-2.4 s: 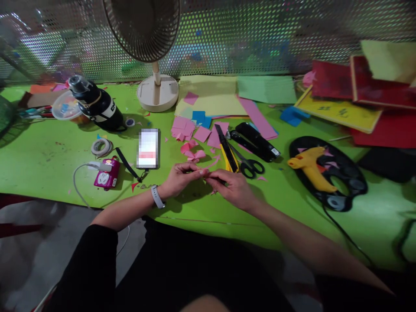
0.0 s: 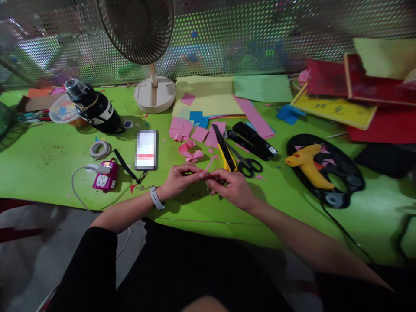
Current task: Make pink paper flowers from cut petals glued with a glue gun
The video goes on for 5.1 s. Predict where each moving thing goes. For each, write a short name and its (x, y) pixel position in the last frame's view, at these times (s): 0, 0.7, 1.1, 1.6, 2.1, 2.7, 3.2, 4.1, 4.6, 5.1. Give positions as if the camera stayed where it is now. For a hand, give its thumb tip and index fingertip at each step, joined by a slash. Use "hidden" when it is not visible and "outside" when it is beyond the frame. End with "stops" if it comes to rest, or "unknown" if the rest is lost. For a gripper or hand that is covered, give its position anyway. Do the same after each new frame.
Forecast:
thin pink paper strip: (209, 166) (210, 189) (213, 168) (213, 164) (206, 165) (206, 171) (208, 173) (210, 176) (205, 175) (204, 176)
left hand: (205, 176)/(204, 174) (207, 193)/(204, 191) (200, 164)/(200, 170) (212, 177)/(212, 179) (202, 169)/(203, 169) (203, 172)/(207, 169) (206, 176)/(210, 172) (206, 179)/(209, 176) (205, 176)/(201, 178) (206, 176)/(201, 177)
right hand: (205, 182)/(204, 180) (220, 194)/(221, 195) (213, 178)/(210, 180) (210, 172)/(207, 172) (218, 168)/(214, 166) (208, 176)/(206, 181) (209, 176)/(204, 178) (207, 182)/(206, 188) (204, 182)/(201, 182) (205, 179)/(200, 179)

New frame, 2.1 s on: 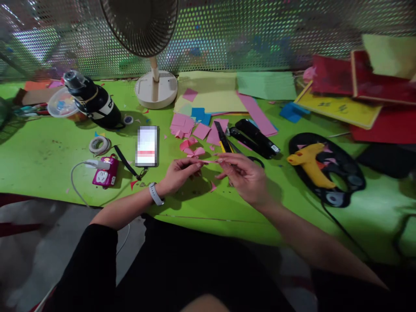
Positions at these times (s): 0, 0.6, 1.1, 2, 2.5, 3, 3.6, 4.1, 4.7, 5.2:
thin pink paper strip: (208, 162) (208, 168) (210, 170) (212, 173) (206, 172) stops
left hand: (204, 166)/(205, 166) (205, 169)/(208, 166) (208, 173)/(212, 169) (208, 176)/(211, 173) (207, 173)/(202, 175) (207, 173)/(202, 174) stops
right hand: (221, 165)/(216, 163) (210, 173)/(208, 178) (211, 173)/(205, 175) (209, 179)/(207, 185) (206, 179)/(203, 179) (207, 176)/(201, 176) (208, 176)/(204, 177) (207, 178)/(203, 178) (208, 177)/(204, 178) (207, 177)/(211, 180)

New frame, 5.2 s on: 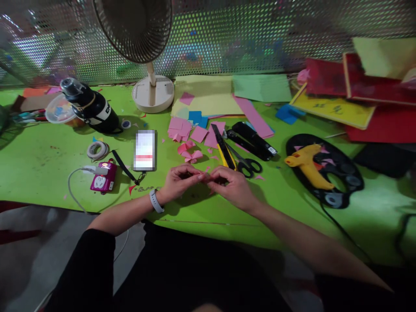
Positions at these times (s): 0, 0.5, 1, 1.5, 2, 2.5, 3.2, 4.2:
thin pink paper strip: (205, 177) (191, 158) (192, 162) (193, 165) (191, 161) (200, 167) (202, 168) (197, 181)
left hand: (204, 177)/(202, 176) (193, 162)/(190, 160) (194, 164)/(192, 164) (193, 166)/(192, 168) (192, 163)/(191, 163) (200, 171)/(202, 167) (200, 174)/(205, 170) (182, 155)/(182, 149)
right hand: (205, 181)/(209, 184) (215, 167)/(214, 168) (205, 150)/(207, 152) (162, 106)/(164, 103) (183, 111)/(184, 115) (206, 172)/(199, 166) (208, 173)/(201, 170) (201, 180)/(196, 181)

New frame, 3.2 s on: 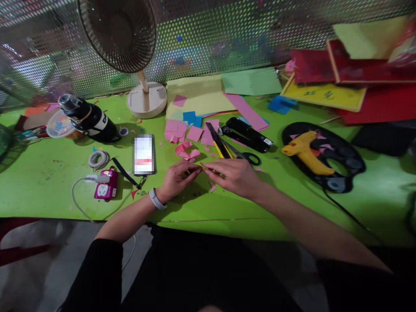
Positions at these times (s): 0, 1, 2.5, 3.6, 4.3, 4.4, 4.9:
yellow hot glue gun: (304, 149) (304, 149) (304, 149) (333, 137) (227, 166) stops
thin pink paper strip: (201, 167) (197, 180) hidden hidden hidden hidden hidden
left hand: (199, 173)/(203, 168) (180, 156)/(179, 151) (190, 159)/(186, 152) (189, 158)/(184, 158) stops
right hand: (206, 171)/(199, 169) (201, 179)/(197, 181) (235, 173)/(229, 171) (310, 153)/(327, 136) (208, 179)/(214, 171) stops

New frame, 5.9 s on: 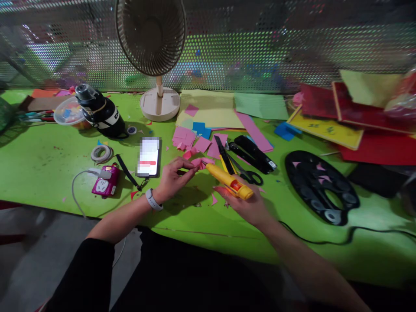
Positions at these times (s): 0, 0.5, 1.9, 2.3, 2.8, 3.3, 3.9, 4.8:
yellow hot glue gun: (230, 181) (230, 181) (305, 181) stops
thin pink paper strip: hidden hidden hidden hidden (202, 180) (206, 172) hidden hidden
left hand: (197, 171)/(195, 169) (197, 171)/(195, 170) (196, 163)/(191, 163) (193, 163)/(190, 162) (191, 166)/(192, 163) (201, 177)/(202, 172) (201, 177)/(203, 173) (201, 178)/(206, 172)
right hand: (215, 190)/(221, 190) (214, 190)/(225, 193) (237, 186)/(230, 187) (200, 187)/(196, 188) (204, 180)/(202, 181) (209, 177)/(204, 176) (207, 178)/(205, 174) (213, 173)/(210, 172)

